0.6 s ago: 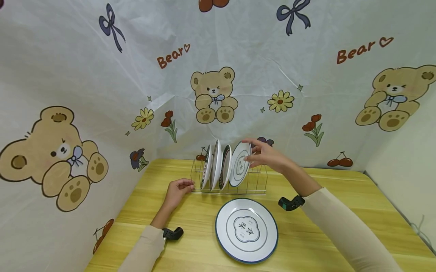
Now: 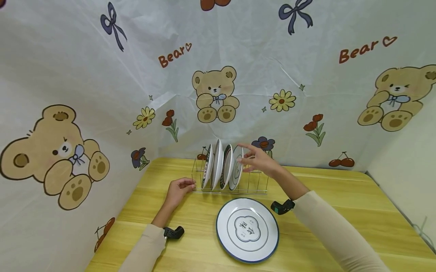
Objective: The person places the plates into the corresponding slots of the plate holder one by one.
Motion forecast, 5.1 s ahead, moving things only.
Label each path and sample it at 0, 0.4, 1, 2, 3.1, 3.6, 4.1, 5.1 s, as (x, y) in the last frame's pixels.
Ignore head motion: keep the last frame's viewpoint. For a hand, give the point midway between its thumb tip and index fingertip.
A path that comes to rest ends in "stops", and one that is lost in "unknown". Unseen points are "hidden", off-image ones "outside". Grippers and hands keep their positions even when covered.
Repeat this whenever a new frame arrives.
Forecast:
large white plate with blue rim: (247, 230) (247, 230) (247, 230) (248, 231) (257, 218) (267, 210) (273, 194) (263, 164)
right hand: (240, 153) (248, 155) (264, 190) (264, 211) (271, 197) (280, 189) (289, 178) (275, 149)

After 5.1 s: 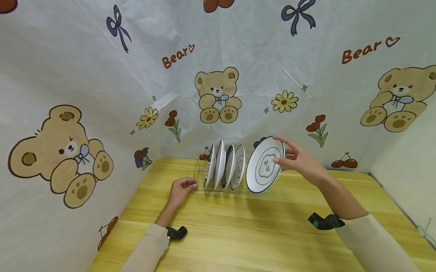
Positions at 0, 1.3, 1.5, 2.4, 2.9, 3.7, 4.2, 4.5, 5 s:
small white plate with blue rim: (238, 167) (238, 167) (238, 167) (238, 167) (238, 167) (238, 167) (240, 167) (243, 168) (248, 169)
large white plate with blue rim: (266, 165) (248, 166) (248, 166) (248, 165) (248, 165) (248, 165) (250, 165) (253, 165) (255, 163)
left hand: (199, 184) (200, 184) (200, 184) (200, 184) (200, 184) (200, 183) (201, 187) (205, 194) (215, 205)
right hand: (277, 149) (251, 149) (251, 149) (254, 146) (279, 153) (272, 179) (273, 176) (275, 173) (275, 167)

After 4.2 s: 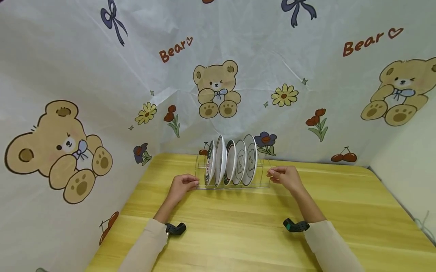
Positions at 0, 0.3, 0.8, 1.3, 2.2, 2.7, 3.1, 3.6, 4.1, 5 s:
small white plate with blue rim: (239, 162) (243, 163) (247, 164) (249, 164) (249, 164) (251, 162) stops
wire plate rack with plates: (233, 175) (235, 177) (237, 178) (239, 179) (240, 180) (241, 182) (245, 186) (247, 188) stops
left hand: (201, 182) (205, 189) (215, 200) (215, 198) (202, 170) (203, 177) (209, 188) (209, 185) (215, 168) (223, 172)
right hand: (273, 171) (274, 168) (275, 162) (278, 158) (272, 165) (274, 161) (276, 160) (281, 158) (283, 172) (279, 172)

